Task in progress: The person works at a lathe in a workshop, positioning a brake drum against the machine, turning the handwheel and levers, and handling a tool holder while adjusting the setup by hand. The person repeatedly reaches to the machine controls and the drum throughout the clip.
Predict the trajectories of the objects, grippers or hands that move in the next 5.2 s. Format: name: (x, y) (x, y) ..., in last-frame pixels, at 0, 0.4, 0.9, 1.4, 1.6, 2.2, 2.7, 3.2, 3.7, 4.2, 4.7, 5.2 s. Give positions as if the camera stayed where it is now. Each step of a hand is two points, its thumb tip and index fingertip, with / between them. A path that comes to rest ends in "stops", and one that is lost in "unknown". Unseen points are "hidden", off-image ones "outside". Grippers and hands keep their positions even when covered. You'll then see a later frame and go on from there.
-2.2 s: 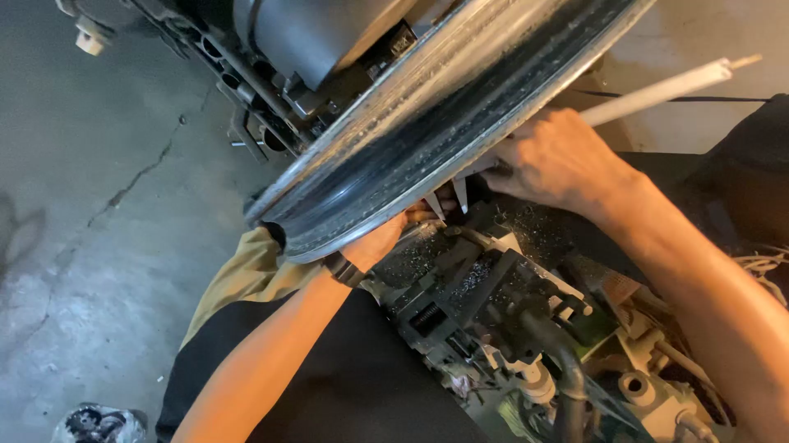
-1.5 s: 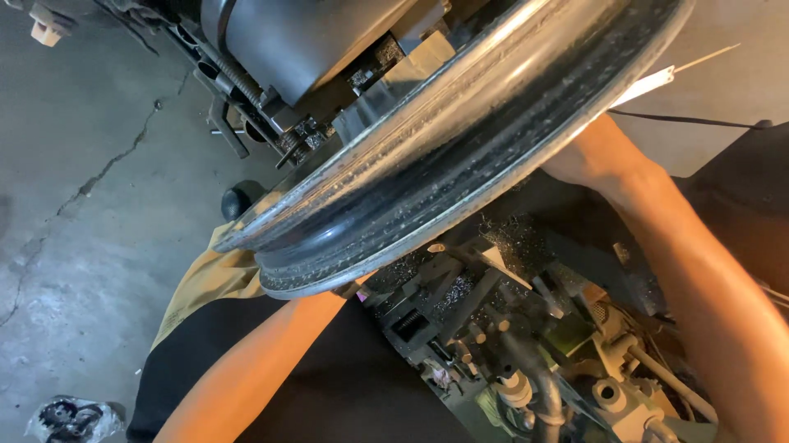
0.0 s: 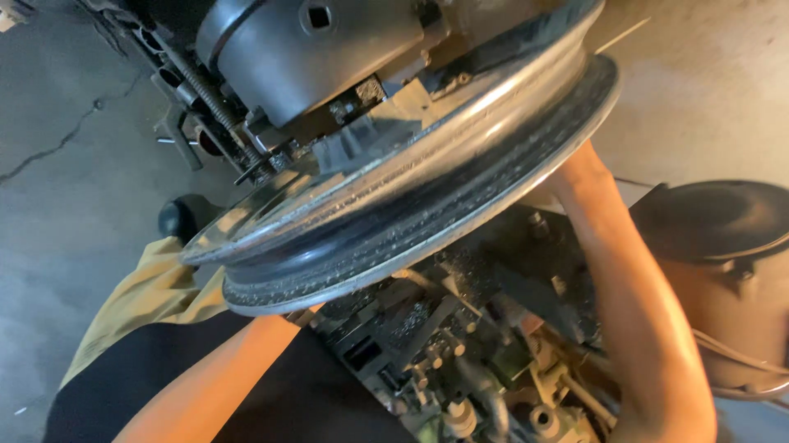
silver motorcycle wheel rim: (413, 178) (413, 178) (413, 178) (413, 178) (413, 178) (413, 178) (530, 73) (531, 113) (448, 125) (371, 226) stops
steel vernier caliper: (607, 47) (589, 81) (571, 87) (640, 62) (580, 152) outside hidden outside stops
small crank handle with dial: hidden hidden hidden hidden hidden hidden hidden hidden (302, 401) (302, 401) (277, 376) (298, 424)
small metal switch lever: (8, 10) (8, 10) (8, 10) (8, 10) (8, 10) (8, 10) (8, 10) (8, 10) outside (149, 11) hidden hidden
left hand: (336, 247)/(348, 234) (334, 248)/(345, 233) (373, 255)/(384, 241) (381, 276)/(394, 260) (370, 291)/(384, 271) unknown
right hand: (492, 134)/(502, 87) (489, 159)/(485, 136) (480, 161)/(473, 140) (498, 162)/(511, 118) (576, 182)/(567, 138) unknown

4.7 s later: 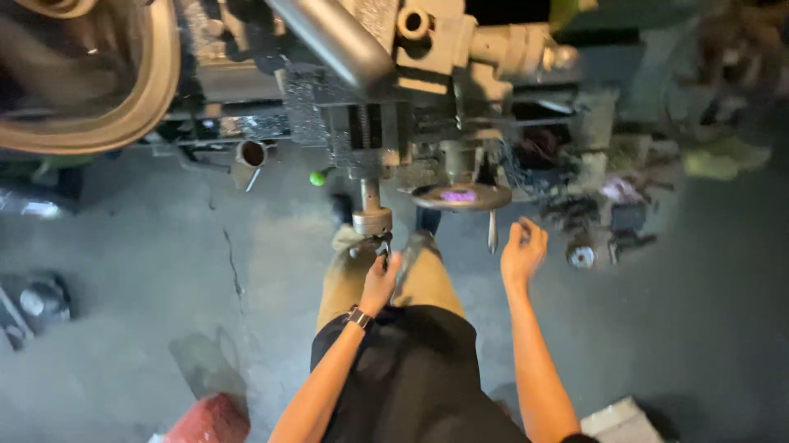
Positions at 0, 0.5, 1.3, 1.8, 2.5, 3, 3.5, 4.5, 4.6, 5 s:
small crank handle with dial: (375, 236) (391, 237) (377, 242) (384, 257) (376, 244) (364, 236) (353, 238) (344, 233) (344, 236) (348, 229)
round metal handwheel: (461, 196) (477, 199) (463, 203) (472, 211) (461, 197) (457, 202) (452, 202) (442, 202) (441, 204) (436, 197)
left hand: (399, 256)/(394, 266) (398, 254)/(403, 258) (377, 280)/(385, 273) (412, 272)/(409, 277) (400, 264)/(402, 267) (373, 264)/(373, 273) (357, 258)/(366, 258) (369, 229)/(339, 232) (369, 229)/(334, 231) (368, 246)/(347, 219)
right hand: (517, 224)/(521, 218) (479, 238)/(470, 255) (445, 247)/(446, 254) (465, 247)/(463, 251) (462, 219)/(462, 215) (440, 233)/(433, 234) unknown

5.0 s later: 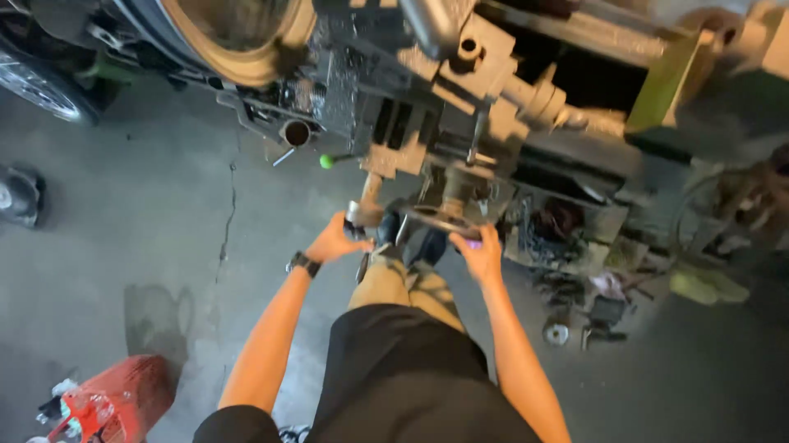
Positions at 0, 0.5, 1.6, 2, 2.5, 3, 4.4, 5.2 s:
small crank handle with dial: (359, 225) (364, 228) (364, 237) (359, 234) (361, 236) (355, 233) (306, 212) (306, 212)
round metal handwheel: (446, 221) (441, 220) (441, 224) (439, 221) (439, 221) (440, 219) (415, 208) (415, 208)
small metal switch lever: hidden hidden hidden hidden hidden hidden (117, 77) (58, 68)
left hand: (371, 246)/(359, 216) (375, 244)/(357, 216) (381, 244)/(345, 220) (367, 237)/(343, 224) (368, 238)/(343, 227) (380, 255)/(369, 249) (141, 108)/(160, 114) outside
right hand: (452, 237)/(471, 227) (446, 230)/(465, 232) (446, 237)/(466, 242) (444, 235)/(466, 237) (442, 236)/(468, 238) (448, 238)/(472, 229) (94, 123)/(106, 118) (83, 123)/(95, 119)

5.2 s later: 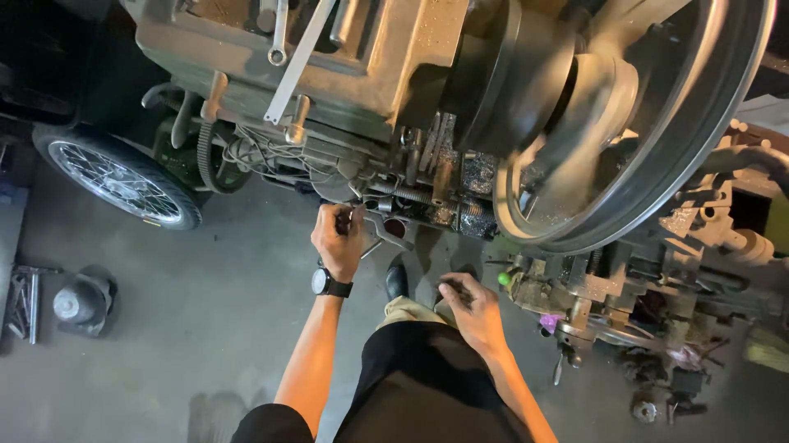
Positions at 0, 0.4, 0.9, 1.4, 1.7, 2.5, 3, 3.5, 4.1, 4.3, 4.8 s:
silver motorcycle wheel rim: (629, 117) (629, 117) (629, 117) (629, 117) (629, 117) (629, 117) (637, 112) (584, 112) (568, 118) (704, 131) (658, 127)
brass-colored metal cylinder: (441, 178) (441, 178) (441, 178) (463, 220) (621, 337) outside (788, 334) (765, 314) (713, 306) (688, 304) (668, 308)
left hand: (362, 206)/(347, 212) (324, 192)/(317, 192) (443, 227)/(430, 215) (441, 241)/(438, 235) (528, 341)/(523, 310) outside outside outside (519, 252)/(521, 232) (638, 181)/(625, 148) (601, 221)/(598, 191)
right hand: (443, 288)/(444, 280) (441, 287)/(441, 280) (465, 285)/(467, 277) (520, 334)/(519, 326) (552, 332)/(542, 317) (691, 312)/(687, 302) (656, 297)/(650, 294) (648, 290)/(642, 285) (622, 290)/(618, 287) (608, 294)/(605, 288) (600, 296)/(598, 292)

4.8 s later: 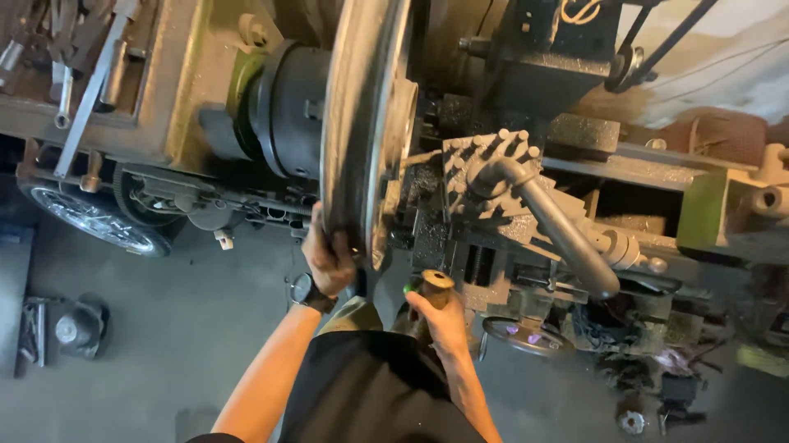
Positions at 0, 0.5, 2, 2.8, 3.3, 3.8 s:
silver motorcycle wheel rim: (367, 135) (374, 116) (374, 116) (374, 116) (398, 137) (356, 156)
brass-colored metal cylinder: (429, 302) (321, 232) (316, 245) (315, 201) (315, 201) hidden
small metal switch lever: (224, 239) (224, 239) (224, 239) (224, 239) (236, 221) (233, 233)
left hand: (336, 227)/(322, 201) (327, 192)/(335, 179) (327, 240)/(346, 236) (331, 249)/(318, 240) (251, 223)/(265, 227) (245, 226)/(261, 231)
right hand: (410, 295)/(415, 291) (320, 221)/(351, 204) (297, 222)/(308, 225) (385, 242)/(382, 245) (405, 118)/(413, 107) (398, 369)/(401, 361)

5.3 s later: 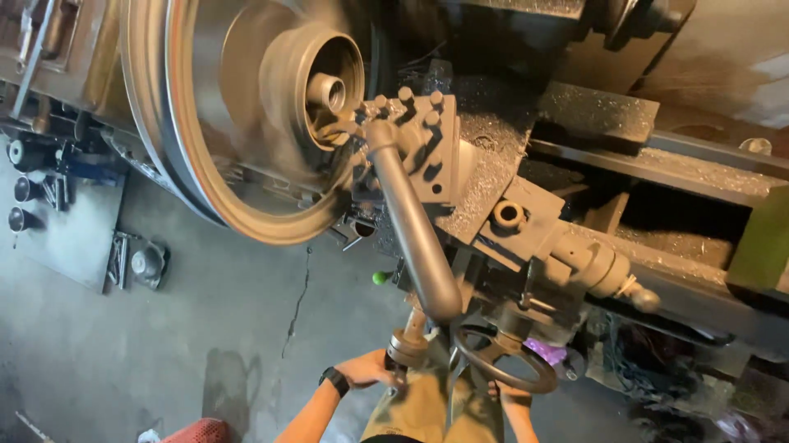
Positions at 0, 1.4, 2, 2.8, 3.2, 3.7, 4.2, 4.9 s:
small crank handle with dial: (402, 361) (357, 411) (338, 438) outside (348, 428) (309, 411) (52, 334) (52, 334)
round metal handwheel: (505, 357) (471, 366) (465, 372) (460, 383) (452, 396) (366, 432) (100, 335) (100, 335)
left hand: (397, 381)/(407, 362) (398, 353)/(399, 342) (402, 354)/(391, 346) (404, 355)/(389, 350) (426, 371)/(417, 361) (390, 354)/(389, 358) (240, 202)/(253, 201) (257, 223)/(274, 239)
right hand: (497, 371)/(493, 371) (488, 356)/(518, 345) (487, 356)/(518, 344) (489, 355)/(518, 343) (490, 357)/(516, 345) (462, 379)/(465, 366) (276, 312)/(283, 302) (235, 290)/(243, 281)

